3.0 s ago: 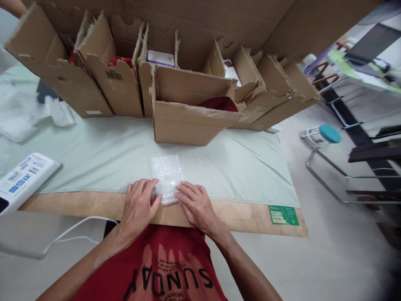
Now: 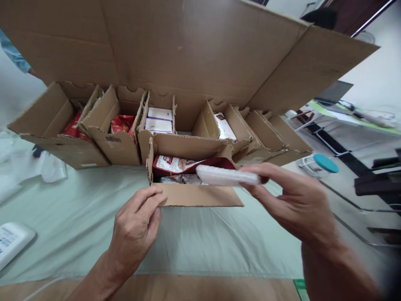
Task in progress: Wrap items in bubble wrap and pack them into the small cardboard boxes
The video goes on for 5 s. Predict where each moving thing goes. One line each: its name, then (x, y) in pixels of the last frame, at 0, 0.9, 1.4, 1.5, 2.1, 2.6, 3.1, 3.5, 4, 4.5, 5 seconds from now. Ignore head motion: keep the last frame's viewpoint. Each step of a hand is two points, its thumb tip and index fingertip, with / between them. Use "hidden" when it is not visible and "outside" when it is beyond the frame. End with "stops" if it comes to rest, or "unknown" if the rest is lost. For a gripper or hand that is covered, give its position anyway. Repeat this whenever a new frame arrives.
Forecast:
small folded bubble wrap piece: (227, 176) (191, 177) (186, 177) (186, 176) (191, 174) (184, 229) (203, 255) hidden hidden hidden hidden
cardboard box with red and white pouch: (191, 174) (190, 173) (190, 173) (191, 172) (189, 172) (180, 214) (200, 238) (208, 216) (211, 214) (211, 181) (212, 172)
left hand: (153, 203)/(166, 197) (151, 203)/(164, 199) (153, 202)/(164, 197) (155, 202)/(165, 195) (163, 185)/(153, 157) (133, 251)/(130, 219) (144, 280)/(143, 232) (165, 236)/(163, 202) (170, 212)/(167, 190) (193, 185)/(178, 161) (198, 171)/(185, 153)
right hand: (245, 178)/(238, 173) (210, 175)/(208, 178) (203, 175)/(201, 177) (203, 176)/(199, 175) (215, 190)/(212, 176) (219, 246)/(223, 208) (242, 275)/(244, 240) (238, 256)/(244, 223) (231, 262)/(257, 207) (211, 216)/(254, 192) (204, 213)/(247, 195)

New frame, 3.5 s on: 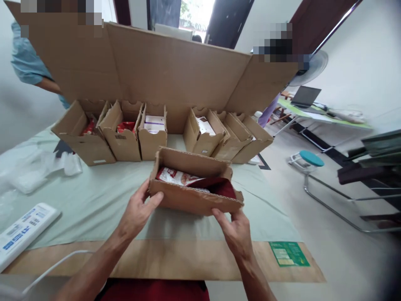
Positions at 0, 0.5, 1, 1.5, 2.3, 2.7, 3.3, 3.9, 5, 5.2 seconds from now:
cardboard box with red and white pouch: (193, 184) (199, 183) (199, 162) (195, 153) (189, 140) (182, 132) (177, 130) stops
cardboard box with white and purple packs: (154, 132) (154, 132) (154, 132) (154, 132) (154, 132) (154, 132) (154, 132) (154, 132) (168, 175) (187, 194)
left hand: (162, 190)/(160, 176) (165, 179)/(163, 170) (182, 165)/(170, 151) (185, 155)/(175, 145) (179, 152)/(175, 145) (173, 160)/(169, 153) (177, 160)/(170, 147) (177, 166)/(169, 151) (131, 194)/(121, 180) (142, 208)/(134, 188)
right hand: (212, 205)/(219, 188) (212, 216)/(231, 180) (198, 189)/(227, 169) (192, 187)/(221, 170) (184, 165)/(201, 152) (176, 170)/(176, 157) (207, 145)/(211, 132) (193, 140)/(191, 128) (192, 191)/(188, 197) (242, 206)/(239, 183)

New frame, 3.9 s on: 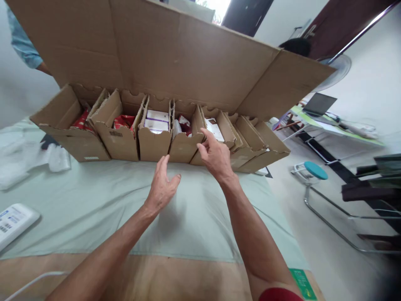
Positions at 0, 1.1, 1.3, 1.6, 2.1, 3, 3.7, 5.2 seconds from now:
cardboard box with white and purple packs: (155, 131) (167, 184) (185, 209) (183, 207) (178, 162) (174, 161) stops
bubble wrap sheet: (57, 158) (57, 158) (57, 158) (57, 158) (57, 158) (57, 158) (76, 160) (162, 223)
left hand: (177, 174)/(170, 154) (119, 204)/(110, 185) (132, 221)/(124, 196) (139, 227)/(139, 210) (148, 182)/(137, 164) (147, 238)/(151, 211) (127, 232)/(130, 207) (132, 222)/(131, 223)
right hand: (199, 145)/(198, 130) (193, 213)/(188, 218) (252, 236)/(251, 206) (206, 240)/(207, 236) (195, 186)/(196, 177) (50, 175)/(43, 165) (62, 171)/(66, 155) (190, 243)/(188, 226)

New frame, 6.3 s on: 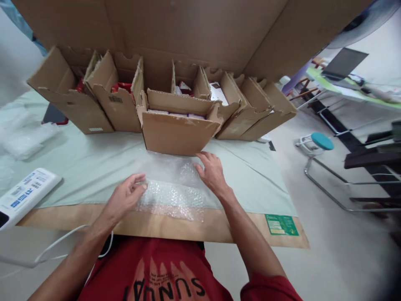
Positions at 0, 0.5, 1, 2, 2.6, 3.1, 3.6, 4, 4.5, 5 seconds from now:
bubble wrap sheet: (172, 188) (174, 185) (174, 185) (173, 186) (168, 187) (173, 183) (178, 178) (175, 178) (178, 165) (179, 186)
left hand: (148, 183)/(145, 176) (157, 189)/(156, 172) (154, 192)/(154, 177) (166, 200)/(170, 184) (169, 217)/(173, 199) (144, 189)/(147, 188) (148, 171)/(149, 162) (149, 170)/(146, 159) (143, 168)/(146, 165) (151, 190)/(159, 180)
right hand: (198, 163)/(195, 157) (192, 184)/(193, 170) (194, 191)/(190, 179) (206, 200)/(202, 187) (208, 213)/(199, 210) (206, 213)/(206, 186) (203, 183)/(204, 173) (200, 177)/(201, 168) (215, 174)/(212, 175) (203, 195)/(197, 185)

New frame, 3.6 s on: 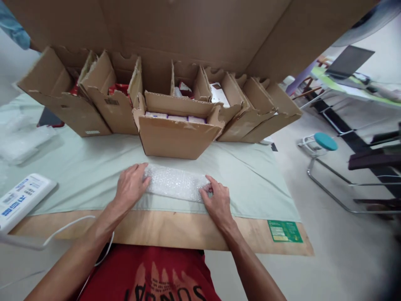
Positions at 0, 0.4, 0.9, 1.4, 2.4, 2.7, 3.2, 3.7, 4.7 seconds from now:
bubble wrap sheet: (176, 183) (173, 182) (175, 171) (177, 192) (171, 192) (173, 195) (178, 199) (189, 103) (179, 117)
left hand: (145, 176)/(146, 167) (146, 175)/(143, 163) (139, 174)/(142, 171) (147, 197)/(156, 186) (139, 181)/(140, 181) (143, 186)/(135, 165) (146, 194)/(154, 195) (153, 109)/(156, 100) (155, 113)/(155, 115)
right hand: (202, 187)/(203, 177) (199, 181)/(200, 172) (214, 180)/(210, 181) (202, 201)/(195, 191) (198, 184)/(198, 182) (203, 189)/(206, 175) (206, 201)/(201, 198) (222, 112)/(215, 109) (206, 126)/(204, 128)

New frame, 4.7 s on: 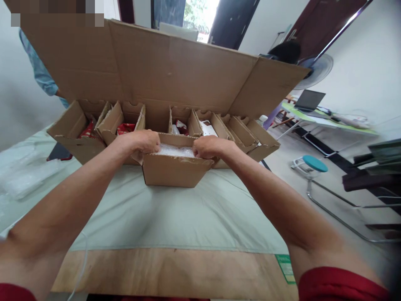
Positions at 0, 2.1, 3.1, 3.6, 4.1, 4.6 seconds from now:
cardboard box with white and purple packs: (177, 162) (160, 178) (138, 176) (147, 167) (157, 135) (155, 131)
bubble wrap sheet: (177, 151) (161, 166) (141, 168) (148, 160) (156, 125) (158, 123)
left hand: (156, 148)/(156, 150) (122, 193)/(111, 166) (151, 237)/(132, 211) (165, 222)/(154, 197) (173, 169)/(166, 149) (163, 221)/(170, 202)
right hand: (200, 158)/(199, 160) (193, 190)/(202, 165) (166, 150)/(169, 138) (169, 167)/(164, 159) (176, 168)/(170, 164) (168, 172)/(164, 168)

